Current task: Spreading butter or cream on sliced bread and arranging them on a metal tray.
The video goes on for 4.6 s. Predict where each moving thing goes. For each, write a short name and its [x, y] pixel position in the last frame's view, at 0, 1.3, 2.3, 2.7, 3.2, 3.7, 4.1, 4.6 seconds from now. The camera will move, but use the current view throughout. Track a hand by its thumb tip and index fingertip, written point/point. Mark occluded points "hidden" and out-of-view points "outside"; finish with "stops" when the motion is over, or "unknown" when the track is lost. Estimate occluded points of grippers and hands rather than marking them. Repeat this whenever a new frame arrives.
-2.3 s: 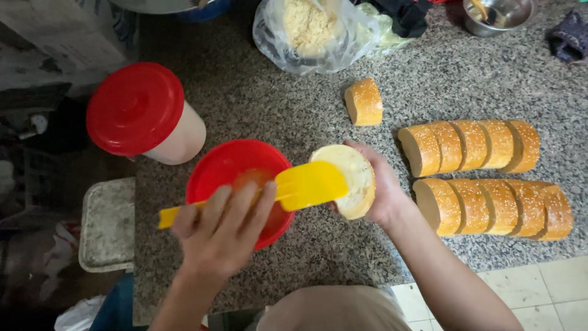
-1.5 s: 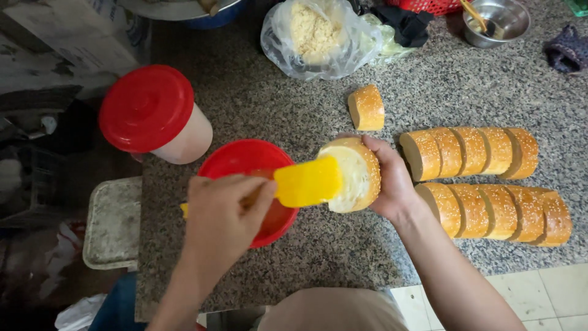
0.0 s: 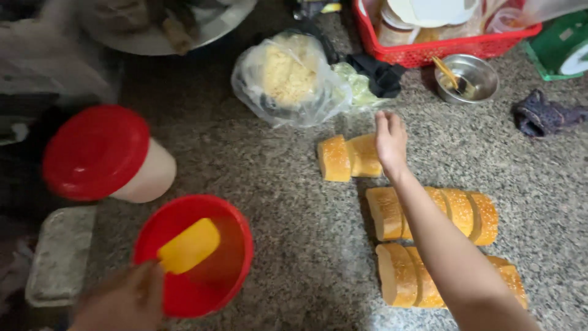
yellow spatula: [175, 255] [224, 130] stops
red plastic lid: [96, 152] [96, 152] [96, 152] [96, 152] [96, 152] [96, 152] [94, 145] [108, 153]
sesame bread slice: [366, 155] [385, 153] stops
left hand: [159, 272]/[159, 277] [200, 164]/[207, 152] outside outside outside [247, 282]/[242, 261] [115, 172]/[95, 172] [105, 148]/[95, 149]
right hand: [380, 116]/[381, 115] [364, 214]/[342, 210] outside outside outside [534, 142]/[513, 136] [480, 149]/[467, 146] [471, 160]/[458, 160]

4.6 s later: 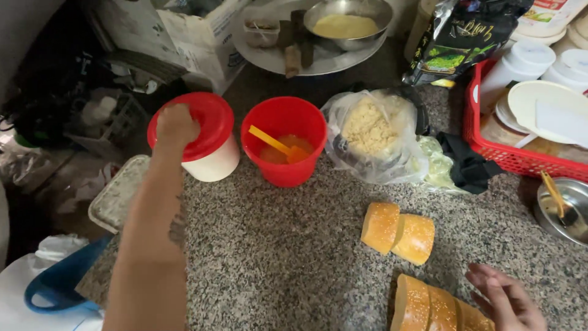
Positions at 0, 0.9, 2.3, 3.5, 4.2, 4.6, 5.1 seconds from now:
red plastic lid: [191, 125] [289, 125] stops
cream plastic tub: [210, 158] [200, 138] outside outside stops
black-handled knife: hidden hidden outside outside [579, 248] stops
left hand: [190, 121]/[184, 118] [188, 127]/[157, 119] outside outside outside/[566, 318] outside outside
right hand: [493, 283]/[479, 276] [484, 280]/[469, 270] outside outside outside outside outside

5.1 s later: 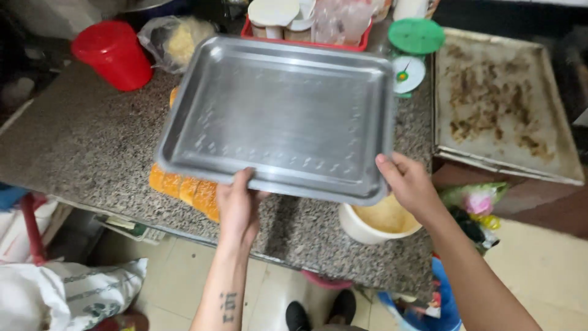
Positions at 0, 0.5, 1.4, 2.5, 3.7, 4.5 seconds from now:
cream plastic tub: [379, 219] [393, 194] [441, 184] [417, 205] stops
shiny metal tray: [280, 120] [215, 195] [291, 212] stops
sesame bread slice: [214, 190] [214, 190] [214, 190] [212, 192] [209, 189] [387, 166]
left hand: [247, 171]/[251, 169] [199, 258]/[193, 249] [269, 246]/[274, 244] [197, 194]/[209, 215] [206, 182]/[176, 196] [420, 183]/[370, 139]
right hand: [387, 162]/[381, 162] [432, 189]/[433, 189] [484, 186]/[485, 186] [493, 196]/[504, 197] [315, 161]/[316, 157] [425, 198]/[425, 150]

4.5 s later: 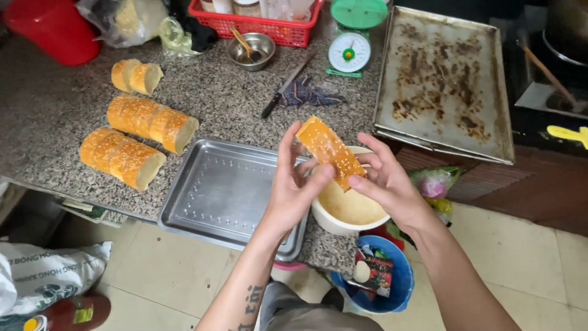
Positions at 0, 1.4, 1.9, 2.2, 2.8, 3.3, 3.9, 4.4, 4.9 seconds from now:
sesame bread slice: [329, 153] [363, 191] [359, 189] [358, 167] [338, 171] [328, 172] [336, 176] [331, 164] [325, 155]
left hand: [332, 169]/[296, 125] [351, 213]/[362, 184] [347, 215]/[359, 182] [348, 193]/[363, 144] [320, 184]/[330, 137] [309, 185]/[318, 139] [319, 191]/[330, 143] [311, 177]/[320, 133] [305, 170]/[310, 124]
right hand: [347, 185]/[358, 137] [449, 201]/[438, 198] [442, 200]/[431, 196] [440, 192]/[434, 187] [355, 197]/[353, 193] [349, 202]/[350, 192] [348, 197]/[348, 188] [358, 203]/[364, 192] [368, 213]/[358, 201]

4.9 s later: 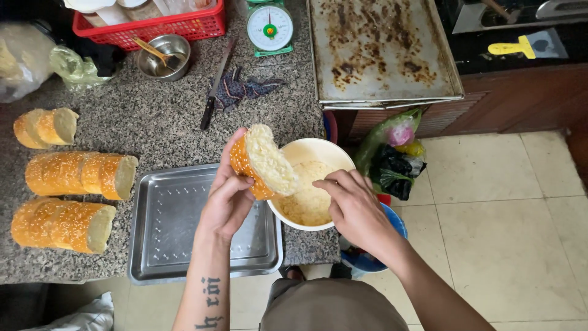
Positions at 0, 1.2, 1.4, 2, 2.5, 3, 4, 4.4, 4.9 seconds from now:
sesame bread slice: [263, 163] [311, 156] [344, 155] [317, 169] [323, 178] [323, 175] [282, 171] [293, 179] [269, 190]
left hand: [249, 182]/[241, 130] [293, 176]/[279, 152] [315, 188]/[297, 147] [315, 199]/[323, 149] [318, 204]/[324, 165] [318, 202]/[324, 161] [271, 188]/[267, 135] [279, 197]/[272, 140] [257, 212]/[240, 158]
right hand: [331, 202]/[317, 193] [330, 170]/[333, 145] [368, 155]/[353, 145] [385, 148]/[378, 137] [395, 159]/[385, 152] [393, 163]/[383, 159] [337, 187]/[328, 185] [329, 181]/[314, 163] [325, 199]/[306, 187]

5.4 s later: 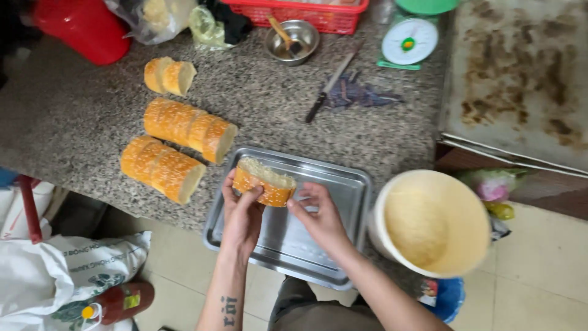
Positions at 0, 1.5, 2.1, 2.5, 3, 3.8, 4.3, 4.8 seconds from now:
sesame bread slice: [264, 182] [249, 163] stops
sesame bread slice: [220, 141] [212, 139] [197, 122] [278, 132] [451, 221] [433, 223] [434, 229] [446, 221]
left hand: [261, 188]/[238, 170] [221, 174]/[222, 176] [204, 140]/[189, 137] [303, 174]/[250, 109] [416, 251]/[448, 193] [403, 244]/[425, 208] [405, 245]/[426, 208] [397, 226]/[410, 161]
right hand: [289, 203]/[305, 185] [231, 127]/[245, 117] [237, 131]/[252, 107] [315, 173]/[335, 131] [558, 228]/[553, 213] [534, 238]/[522, 225] [524, 234]/[512, 221] [454, 225]/[462, 206]

